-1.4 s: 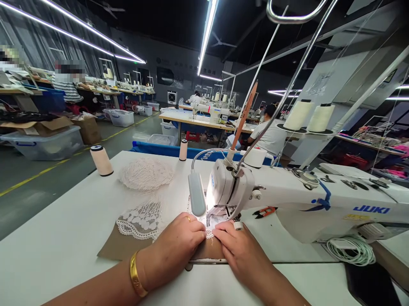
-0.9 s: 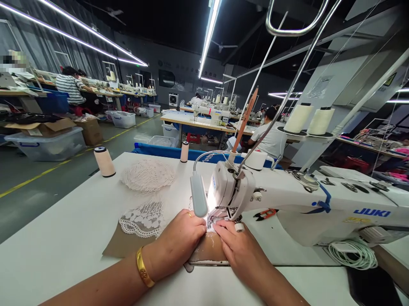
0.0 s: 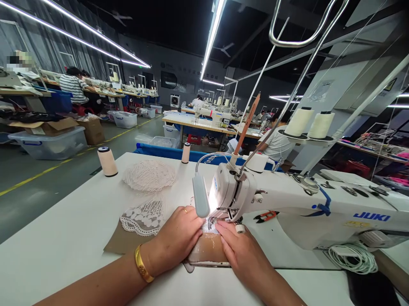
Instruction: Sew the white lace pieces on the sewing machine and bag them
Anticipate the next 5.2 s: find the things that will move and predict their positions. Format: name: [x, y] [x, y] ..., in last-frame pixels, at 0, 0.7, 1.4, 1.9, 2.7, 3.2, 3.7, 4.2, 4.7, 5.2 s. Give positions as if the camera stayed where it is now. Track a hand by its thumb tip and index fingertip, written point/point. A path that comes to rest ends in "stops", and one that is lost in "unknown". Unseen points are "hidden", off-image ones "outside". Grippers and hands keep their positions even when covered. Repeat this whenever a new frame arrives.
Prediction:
white lace piece: [206, 220] [210, 258] [211, 255] [212, 239] [211, 231] [210, 223] [202, 221] [191, 258] [188, 282] [194, 275]
right hand: [228, 237]/[214, 227] [229, 247]/[216, 252] [229, 247]/[216, 252] [227, 253]/[213, 256] [228, 250]/[213, 252] [229, 243]/[210, 235] [229, 239]/[213, 228] [206, 254]/[195, 249] [216, 250]/[212, 258] [215, 244]/[213, 241]

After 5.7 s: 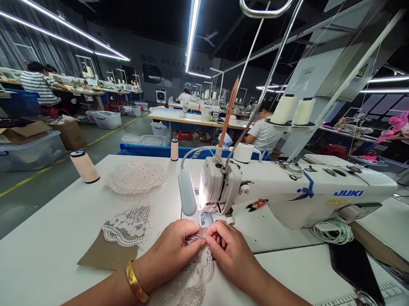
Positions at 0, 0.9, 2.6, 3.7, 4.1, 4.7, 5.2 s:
white lace piece: [193, 274] [195, 276] [190, 254] [195, 226] [191, 225] [186, 223] [180, 218]
left hand: [206, 238]/[193, 247] [197, 230]/[200, 234] [194, 224]/[199, 232] [193, 227]/[193, 239] [196, 248]/[198, 263] [197, 240]/[196, 254] [195, 236]/[196, 247]
right hand: [209, 237]/[209, 245] [209, 230]/[209, 236] [217, 229]/[205, 228] [209, 227]/[209, 237] [216, 242]/[208, 251] [218, 240]/[205, 241] [218, 235]/[206, 237]

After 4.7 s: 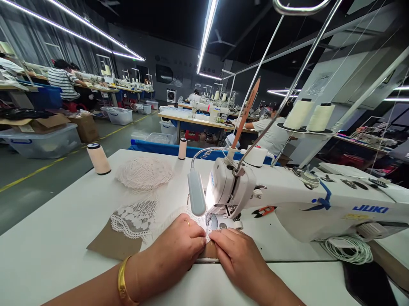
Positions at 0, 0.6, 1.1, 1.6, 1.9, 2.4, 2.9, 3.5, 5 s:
white lace piece: [190, 222] [185, 216] [186, 209] [193, 242] [199, 252] [208, 234] [208, 233] [207, 229] hidden
left hand: [201, 240]/[199, 254] [199, 236]/[200, 248] [201, 227]/[198, 240] [196, 220]/[191, 233] [190, 226]/[190, 238] [198, 240]/[205, 252] [195, 243]/[198, 254] unknown
right hand: [222, 243]/[209, 242] [222, 237]/[210, 238] [219, 234]/[209, 228] [208, 250]/[198, 239] [220, 244]/[211, 245] [223, 247]/[211, 253] [223, 245]/[209, 247] [226, 242]/[210, 243] [222, 235]/[209, 225]

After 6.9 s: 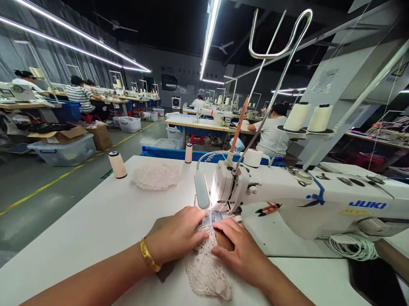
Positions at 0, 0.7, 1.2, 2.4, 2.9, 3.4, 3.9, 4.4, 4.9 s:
white lace piece: [208, 265] [208, 246] [217, 245] [215, 260] [217, 253] [216, 252] [216, 252] [214, 246] [218, 223]
left hand: [204, 230]/[204, 226] [203, 226]/[193, 232] [214, 228]/[204, 235] [213, 232]/[204, 240] [213, 230]/[210, 241] [209, 230]/[213, 235] [209, 230]/[215, 232] [203, 272]/[202, 258] [209, 228]/[210, 229]
right hand: [213, 244]/[210, 228] [219, 234]/[212, 230] [219, 235]/[222, 234] [219, 230]/[221, 238] [222, 228]/[219, 227] [227, 230]/[218, 232] [228, 229]/[217, 226] [214, 270]/[214, 242] [224, 222]/[220, 231]

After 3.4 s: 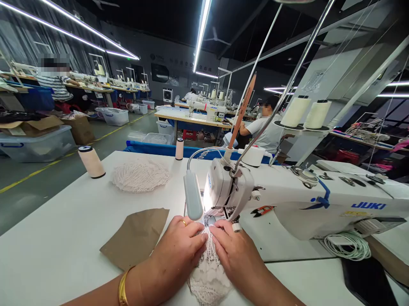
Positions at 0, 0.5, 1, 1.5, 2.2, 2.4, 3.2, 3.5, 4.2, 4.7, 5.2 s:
white lace piece: [210, 268] [209, 266] [208, 260] [212, 232] [208, 236] [209, 241] [212, 230] [210, 228] [211, 232] [210, 229] [208, 222]
left hand: [201, 238]/[205, 243] [201, 237]/[208, 239] [193, 290]/[193, 274] [201, 237]/[203, 238] [213, 245]/[201, 248] [218, 253]/[201, 263] [203, 239]/[205, 250] [210, 229]/[199, 247] [200, 243]/[198, 258] [196, 243]/[205, 253] [198, 227]/[197, 241]
right hand: [221, 236]/[211, 238] [222, 234]/[210, 231] [207, 285]/[207, 252] [219, 230]/[214, 240] [220, 228]/[217, 241] [215, 249]/[221, 262] [214, 239]/[222, 251] [218, 231]/[211, 233] [224, 249]/[211, 255] [224, 246]/[207, 248] [227, 241]/[209, 240]

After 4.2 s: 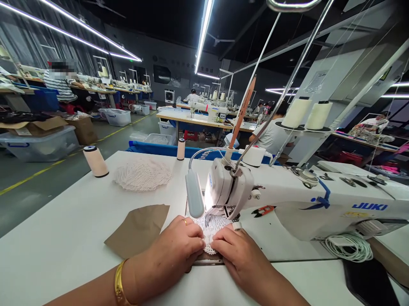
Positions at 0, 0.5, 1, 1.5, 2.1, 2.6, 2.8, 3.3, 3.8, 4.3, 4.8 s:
white lace piece: [212, 231] [211, 228] [209, 222] [205, 218] [195, 254] [208, 258] [208, 258] [208, 244] [209, 233] [209, 224] [206, 217]
left hand: [201, 242]/[199, 256] [197, 242]/[205, 252] [199, 226]/[197, 240] [199, 225]/[195, 239] [200, 228]/[195, 239] [203, 244]/[198, 257] [203, 246]/[198, 261] [200, 234]/[201, 246] unknown
right hand: [225, 248]/[212, 253] [224, 245]/[208, 247] [227, 240]/[209, 239] [227, 238]/[207, 228] [218, 246]/[202, 244] [222, 249]/[208, 252] [224, 247]/[210, 251] [228, 241]/[210, 238] [222, 255]/[209, 259] [225, 242]/[210, 244] [226, 235]/[208, 223]

